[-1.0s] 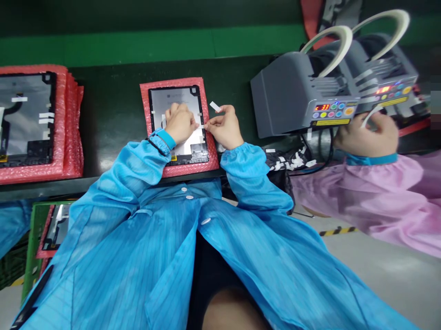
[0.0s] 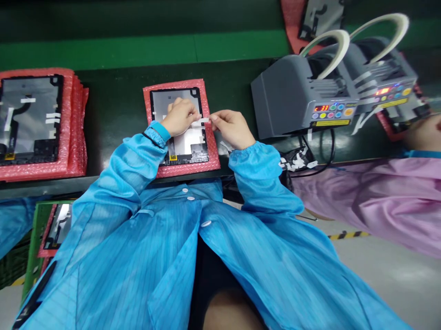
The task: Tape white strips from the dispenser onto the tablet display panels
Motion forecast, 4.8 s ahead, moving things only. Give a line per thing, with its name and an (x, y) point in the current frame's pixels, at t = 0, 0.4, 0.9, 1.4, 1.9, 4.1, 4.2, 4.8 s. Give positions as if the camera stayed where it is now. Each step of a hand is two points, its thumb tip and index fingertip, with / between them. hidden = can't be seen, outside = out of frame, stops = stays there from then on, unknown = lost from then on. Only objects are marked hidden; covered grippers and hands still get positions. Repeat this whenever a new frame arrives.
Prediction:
tablet display panel: (321, 18) (321, 18) (321, 18) (321, 18) outside hidden hidden (177, 124)
pink bubble wrap sleeve: (311, 24) (311, 24) (311, 24) (311, 24) (273, 5) (171, 125) (174, 128) (178, 130)
left hand: (197, 116)/(194, 121) (196, 116)/(192, 122) (198, 119)/(193, 123) (196, 122)/(193, 122) (133, 78)/(133, 83) (152, 136)/(145, 118) (151, 139)/(145, 122) (151, 145)/(147, 130)
right hand: (206, 113)/(207, 122) (200, 118)/(205, 123) (203, 124)/(205, 126) (208, 132)/(198, 130) (251, 45)/(252, 42) unknown

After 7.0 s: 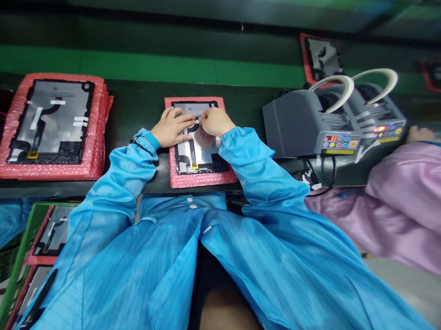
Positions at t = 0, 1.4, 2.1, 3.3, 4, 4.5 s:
white tape strip: hidden (323, 156) (251, 146) (220, 137) stops
white tape strip: hidden (349, 157) (277, 128) (235, 121) (235, 125) (222, 130)
left hand: (193, 137)/(197, 124) (231, 139)/(231, 127) (256, 145)/(245, 141) (217, 134)/(210, 138) (216, 126)/(211, 125) (214, 126)/(212, 130)
right hand: (199, 119)/(199, 123) (345, 157)/(341, 160) (256, 143)/(273, 130) (219, 135)/(231, 123) (225, 130)/(235, 129) (227, 127)/(228, 132)

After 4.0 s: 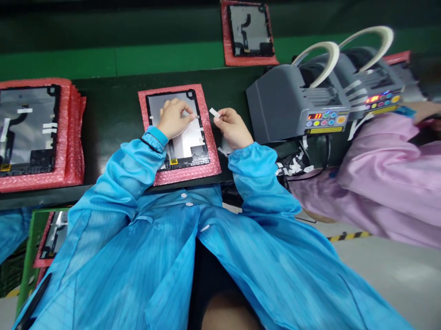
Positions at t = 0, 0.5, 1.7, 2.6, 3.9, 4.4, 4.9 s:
tablet display panel on pink bubble wrap: (249, 31) (249, 31) (249, 31) (173, 6) (182, 134) (181, 129) (181, 129)
white tape strip: (214, 113) (202, 119) (198, 123) (198, 123) hidden hidden hidden
white tape strip: hidden hidden hidden hidden (310, 141) (212, 114) (176, 111)
left hand: (194, 117)/(190, 116) (192, 117)/(192, 121) (186, 112)/(179, 107) (126, 94)/(126, 95) (172, 111)/(169, 112) (176, 130)/(181, 118) (176, 131)/(181, 119)
right hand: (204, 120)/(214, 118) (203, 116)/(208, 122) (209, 104)/(220, 108) (205, 14)/(207, 17) (320, 129)/(299, 143) (215, 112)/(219, 123) (181, 108)/(185, 112)

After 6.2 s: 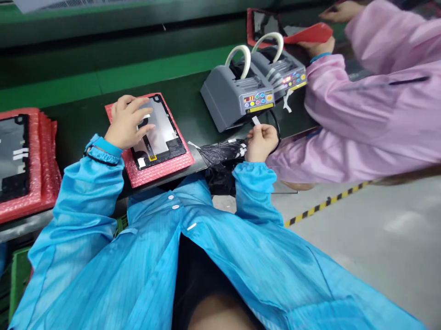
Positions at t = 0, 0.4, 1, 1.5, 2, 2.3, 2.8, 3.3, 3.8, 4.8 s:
white tape strip: (256, 121) (254, 119) (203, 124) (175, 122) (173, 126) (174, 127) (172, 129) stops
white tape strip: hidden (278, 113) (226, 98) (185, 98) (180, 104) (180, 106) (179, 110) (172, 120) (169, 122) (163, 126)
left hand: (158, 125)/(157, 112) (167, 124)/(167, 115) (194, 122)/(189, 121) (171, 121)/(166, 127) (170, 124)/(166, 130) (169, 125)/(166, 131) (170, 128)/(164, 128) (166, 118)/(164, 122) (166, 120)/(163, 126) (170, 126)/(161, 123)
right hand: (258, 120)/(256, 130) (267, 116)/(268, 124) (206, 123)/(224, 112) (176, 121)/(186, 106) (171, 123)/(179, 110) (171, 124)/(178, 112) (170, 126)/(182, 117) (170, 115)/(176, 124) (167, 120)/(175, 123) (168, 126)/(173, 125)

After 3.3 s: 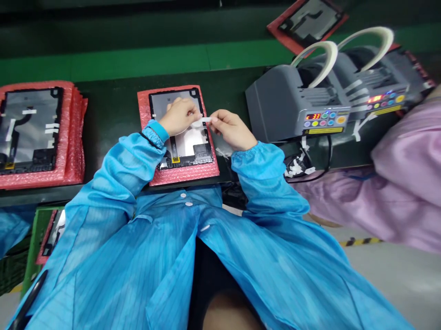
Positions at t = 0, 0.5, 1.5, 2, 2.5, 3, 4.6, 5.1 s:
tablet display panel on pink bubble wrap: (180, 130) (180, 130) (180, 130) (178, 133) (172, 138) outside (1, 123) (1, 123)
tablet display panel on pink bubble wrap: (308, 22) (308, 22) (308, 22) (308, 22) (308, 22) (308, 22) (308, 22) (222, 19)
white tape strip: hidden hidden hidden (172, 115) (160, 118) outside (5, 101) (5, 101)
white tape strip: (206, 120) (202, 120) (194, 124) hidden hidden hidden hidden (30, 113)
left hand: (199, 115)/(195, 120) (198, 117)/(193, 123) (201, 125)/(192, 119) (150, 135)/(146, 145) (145, 140)/(150, 147) outside (61, 154)/(29, 121) (151, 144)/(156, 142)
right hand: (206, 115)/(209, 125) (200, 118)/(207, 122) (199, 126)/(204, 125) (191, 125)/(198, 132) (180, 134)/(175, 131) (13, 87)/(2, 84) (97, 43)/(103, 45) unknown

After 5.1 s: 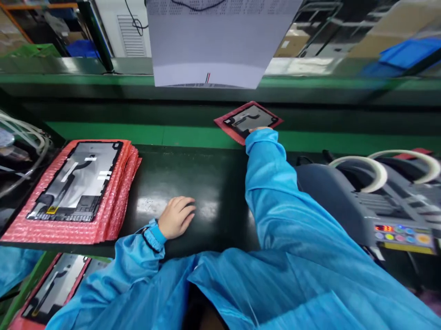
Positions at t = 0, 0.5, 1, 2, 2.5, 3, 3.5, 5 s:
tablet display panel on pink bubble wrap: (262, 130) (235, 126) (222, 206) stops
white tape strip: hidden hidden (382, 267) (355, 251) (222, 193) (221, 193) hidden hidden
left hand: (193, 212)/(196, 209) (181, 193)/(180, 189) (197, 213)/(193, 192) (216, 205)/(217, 199) (220, 215)/(221, 201) (221, 214)/(223, 196) (220, 213)/(222, 195) (282, 233)/(266, 217)

